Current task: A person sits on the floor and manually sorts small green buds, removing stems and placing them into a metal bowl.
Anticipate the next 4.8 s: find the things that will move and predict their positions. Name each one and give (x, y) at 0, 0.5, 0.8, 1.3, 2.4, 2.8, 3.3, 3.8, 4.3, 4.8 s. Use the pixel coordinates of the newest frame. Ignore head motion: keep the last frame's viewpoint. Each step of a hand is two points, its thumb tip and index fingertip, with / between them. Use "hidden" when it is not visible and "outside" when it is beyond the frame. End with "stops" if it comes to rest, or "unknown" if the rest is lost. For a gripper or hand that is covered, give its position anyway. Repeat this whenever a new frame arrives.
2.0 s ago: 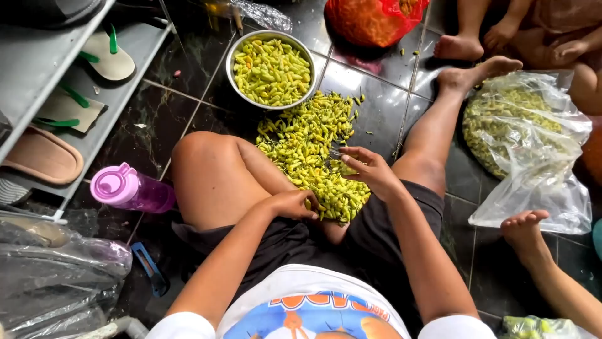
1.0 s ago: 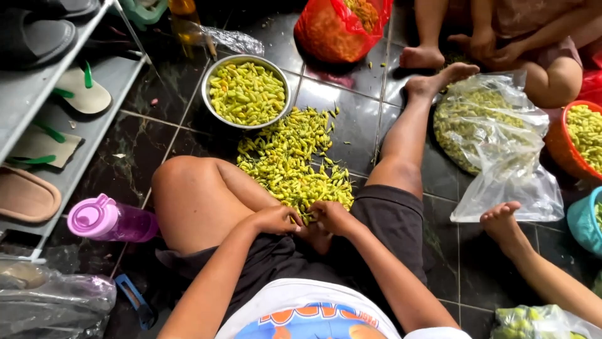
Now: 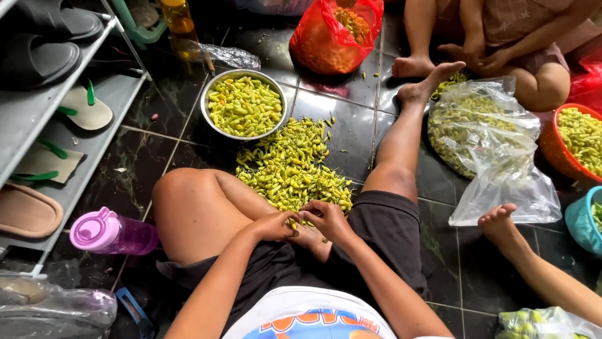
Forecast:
right hand: (300, 212)/(301, 209) (305, 209)/(305, 205) (305, 212)/(305, 208) (297, 220)/(301, 221) (295, 217)/(294, 216) (308, 218)/(303, 215) (311, 212)/(308, 199) (313, 211)/(310, 205) (349, 177)/(348, 174) (306, 183)/(307, 170)

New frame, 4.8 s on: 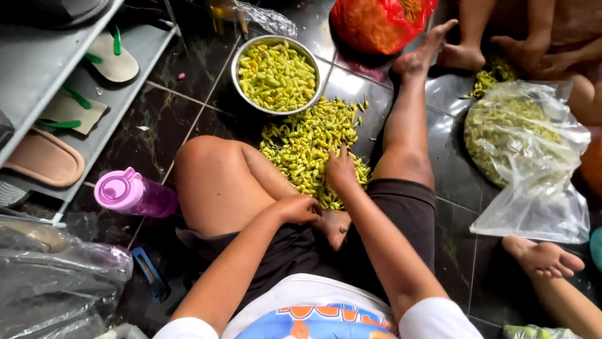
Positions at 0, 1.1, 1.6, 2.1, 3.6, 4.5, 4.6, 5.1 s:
left hand: (321, 216)/(323, 214) (324, 206)/(326, 209) (323, 187)/(319, 193) (319, 189)/(325, 191) (318, 180)/(317, 184) (320, 185)/(317, 183) (320, 186)/(317, 186) (316, 188)/(319, 187)
right hand: (330, 167)/(333, 154) (326, 197)/(326, 197) (322, 208)/(324, 200) (326, 208)/(330, 202) (325, 191)/(325, 185) (328, 190)/(325, 188) (328, 188)/(328, 186) (333, 192)/(331, 186)

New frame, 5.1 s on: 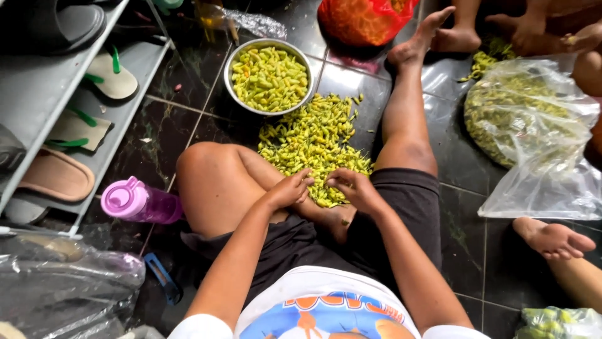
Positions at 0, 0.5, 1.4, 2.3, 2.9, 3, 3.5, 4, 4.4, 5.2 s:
left hand: (311, 180)/(314, 179) (310, 173)/(311, 175) (309, 188)/(312, 190) (316, 183)/(313, 185) (319, 192)/(316, 194) (320, 198)/(316, 196) (318, 195)/(317, 194) (315, 185)/(315, 188) (316, 190)/(315, 192) (320, 185)/(320, 191)
right hand: (327, 182)/(325, 177) (337, 175)/(341, 160) (315, 179)/(316, 172) (313, 179)/(316, 169) (314, 175)/(317, 177) (311, 125)/(312, 127) (324, 142)/(323, 134) (348, 114)/(347, 109) (358, 52)/(344, 51) (379, 44)/(374, 39)

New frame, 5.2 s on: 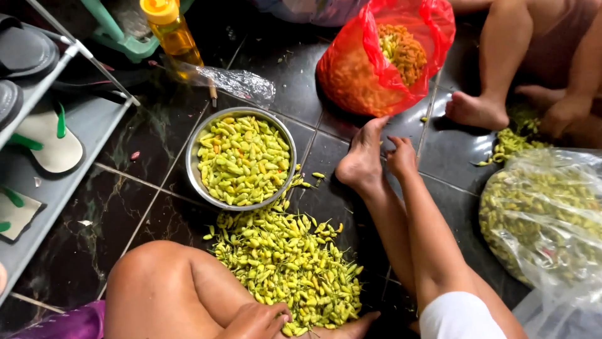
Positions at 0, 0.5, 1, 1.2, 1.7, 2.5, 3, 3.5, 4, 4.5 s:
small pale green chili: hidden (398, 161) (366, 264) (326, 218) hidden hidden hidden hidden hidden hidden
small green chili: (319, 175) (319, 175) (319, 175) (319, 175) (317, 182) (286, 312) hidden hidden hidden hidden
left hand: (287, 316)/(287, 319) (290, 314)/(288, 318) (286, 318)/(289, 316) (286, 318)/(289, 315) (285, 318)/(284, 320) (284, 320)/(292, 303) (283, 330)/outside (285, 337)/outside (288, 337)/outside (289, 330)/outside
right hand: (385, 132)/(381, 116) (396, 135)/(382, 123) (371, 267)/(366, 255) (339, 224)/(335, 209) (319, 188)/(316, 181) (290, 317)/(296, 314) (280, 328)/(286, 330) outside (320, 295)/(317, 294) (282, 199)/(287, 186)

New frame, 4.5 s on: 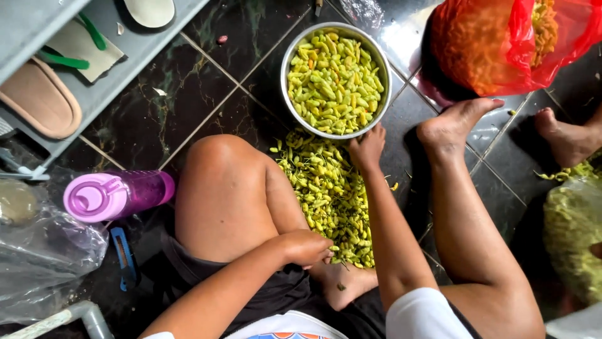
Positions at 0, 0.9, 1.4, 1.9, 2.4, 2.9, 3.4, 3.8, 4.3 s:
pile of green chilies: (334, 196) (339, 203) (339, 200) (348, 214) (346, 208) stops
left hand: (330, 253)/(325, 262) (333, 249)/(325, 255) (326, 255)/(330, 259) (332, 254)/(331, 249) (332, 251)/(333, 245) (328, 249)/(318, 255) (331, 253)/(325, 257) (330, 246)/(331, 250) (333, 242)/(345, 241)
right hand: (349, 137)/(358, 126) (334, 160)/(332, 144) (274, 138)/(284, 122) (331, 178)/(330, 173) (327, 147)/(326, 139) (310, 150)/(318, 146) (349, 260)/(345, 251) (339, 257)/(337, 250) (347, 247)/(354, 235)

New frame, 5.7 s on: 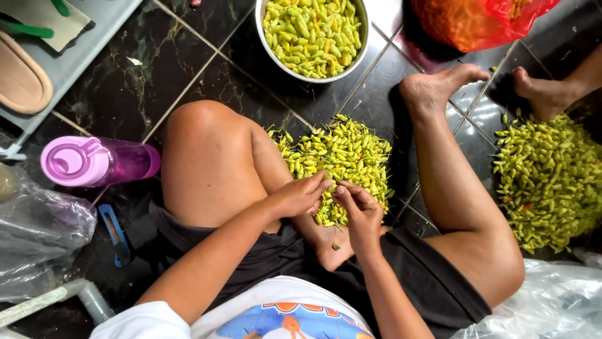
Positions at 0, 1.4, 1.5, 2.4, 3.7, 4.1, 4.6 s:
small green chili: (331, 186) (329, 172) (334, 171) hidden hidden hidden hidden
left hand: (331, 181)/(329, 190) (332, 174)/(335, 178) (332, 182)/(331, 167) (310, 168)/(302, 131) (316, 186)/(328, 172) (317, 192)/(328, 178) (324, 201)/(322, 198)
right hand: (340, 188)/(338, 190) (355, 174)/(357, 159) (349, 169)/(340, 157) (338, 107)/(340, 98) (476, 63)/(463, 51) (323, 184)/(324, 182) (324, 192)/(322, 191)

